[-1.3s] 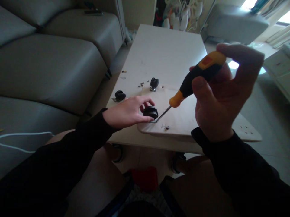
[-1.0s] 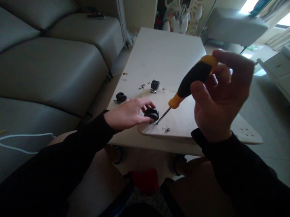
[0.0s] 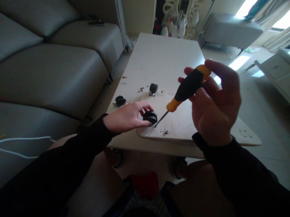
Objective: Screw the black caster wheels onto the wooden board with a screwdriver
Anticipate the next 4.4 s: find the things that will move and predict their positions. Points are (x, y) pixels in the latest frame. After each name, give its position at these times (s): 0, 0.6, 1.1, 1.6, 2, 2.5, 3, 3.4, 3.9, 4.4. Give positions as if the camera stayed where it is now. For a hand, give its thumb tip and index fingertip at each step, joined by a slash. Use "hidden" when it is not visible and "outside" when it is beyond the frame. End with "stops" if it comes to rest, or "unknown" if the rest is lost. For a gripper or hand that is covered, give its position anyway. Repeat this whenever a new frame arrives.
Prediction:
right hand: (196, 97)/(210, 66) (188, 98)/(206, 65) (191, 97)/(208, 67) (191, 99)/(207, 68) (186, 103)/(205, 70) (185, 102)/(217, 72) (187, 101)/(216, 71) (184, 102)/(214, 70) (186, 98)/(215, 72) (185, 102)/(211, 72)

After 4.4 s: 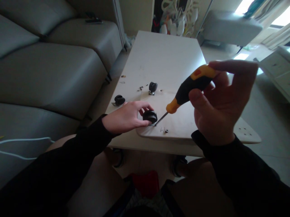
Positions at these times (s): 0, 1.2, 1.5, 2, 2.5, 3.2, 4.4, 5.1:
yellow and black screwdriver: (186, 90) (185, 91) (185, 89) (183, 89) (184, 89) (187, 89) (207, 81) (217, 83)
left hand: (151, 123)/(155, 114) (151, 123)/(154, 114) (151, 123)/(154, 114) (151, 123)/(154, 114) (151, 123)/(154, 113) (152, 123)/(154, 113) (147, 106)/(145, 97) (137, 94)/(137, 90)
right hand: (185, 99)/(212, 68) (189, 102)/(213, 69) (187, 99)/(212, 70) (188, 99)/(208, 70) (185, 99)/(204, 67) (186, 96)/(217, 70) (202, 85)/(242, 61) (213, 85)/(261, 54)

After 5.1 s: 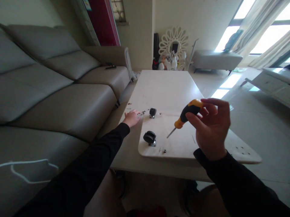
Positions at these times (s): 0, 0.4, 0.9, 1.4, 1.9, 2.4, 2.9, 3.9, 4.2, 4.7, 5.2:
yellow and black screwdriver: (186, 115) (183, 107) (157, 93) (156, 97) (163, 92) (186, 109) (186, 111) (183, 113) stops
small dark screw: hidden hidden hidden (143, 110) (143, 103) (151, 115) (147, 119) (144, 120) stops
left hand: (140, 118)/(140, 115) (138, 113)/(138, 111) (131, 108)/(133, 106) (131, 109)/(131, 106) (132, 109)/(133, 108) (139, 119)/(142, 117) (146, 122)/(145, 117) (145, 122)/(145, 121) stops
right hand: (184, 116)/(202, 101) (186, 112)/(200, 100) (158, 90)/(162, 84) (156, 96)/(160, 91) (167, 88)/(175, 83) (200, 106)/(206, 103) (201, 107)/(207, 104) (198, 108)/(204, 105) stops

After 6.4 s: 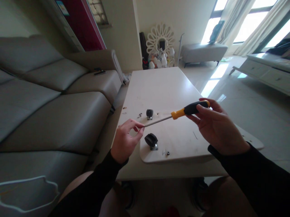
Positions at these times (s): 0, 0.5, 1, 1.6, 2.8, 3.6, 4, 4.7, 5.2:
yellow and black screwdriver: (182, 112) (189, 110) (184, 114) (182, 117) (179, 119) (178, 119) (178, 118) (176, 121) (177, 122)
small dark screw: (144, 127) (157, 125) (160, 137) (157, 143) (157, 144) (158, 145) (161, 144) (164, 145) (163, 146)
left hand: (143, 128)/(144, 129) (146, 136)/(148, 129) (150, 142)/(154, 135) (151, 143)/(151, 137) (153, 143)/(149, 138) stops
right hand: (196, 105)/(201, 101) (199, 104)/(211, 95) (191, 111)/(199, 99) (187, 115)/(195, 101) (184, 117)/(191, 102) (184, 119)/(189, 104) (182, 120)/(187, 102) (179, 126)/(185, 105) (178, 127)/(183, 105)

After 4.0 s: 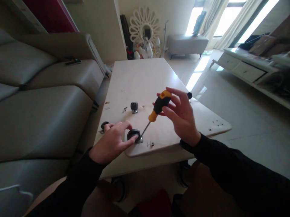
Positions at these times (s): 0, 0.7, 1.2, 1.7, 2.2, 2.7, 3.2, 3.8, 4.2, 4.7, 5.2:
yellow and black screwdriver: (158, 108) (154, 112) (155, 113) (154, 111) (133, 111) (147, 110) (145, 110) (144, 110) stops
small dark screw: (141, 137) (142, 137) (142, 138) (144, 138) (145, 140) stops
left hand: (138, 136)/(133, 132) (139, 136)/(133, 133) (138, 136)/(133, 132) (139, 136)/(133, 132) (137, 136)/(133, 133) (135, 142)/(134, 133) stops
right hand: (162, 110)/(166, 90) (158, 117)/(162, 94) (157, 118)/(160, 94) (156, 115)/(159, 95) (133, 102)/(133, 95) (144, 100)/(149, 92) (140, 102)/(148, 93) (141, 102)/(144, 92) (141, 103)/(144, 94) (138, 105)/(138, 94) (136, 107)/(138, 92)

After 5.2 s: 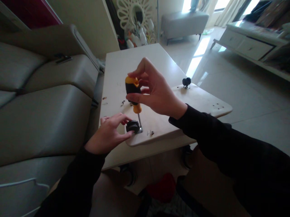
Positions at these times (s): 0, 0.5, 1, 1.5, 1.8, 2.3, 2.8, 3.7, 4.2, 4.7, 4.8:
right hand: (127, 95)/(127, 79) (127, 93)/(128, 78) (128, 92)/(132, 80) (129, 93)/(129, 81) (127, 97)/(129, 80) (126, 102)/(130, 82) (125, 103)/(131, 82) (130, 96)/(127, 77) (132, 91)/(128, 75) (131, 89)/(130, 79) (129, 91)/(131, 79)

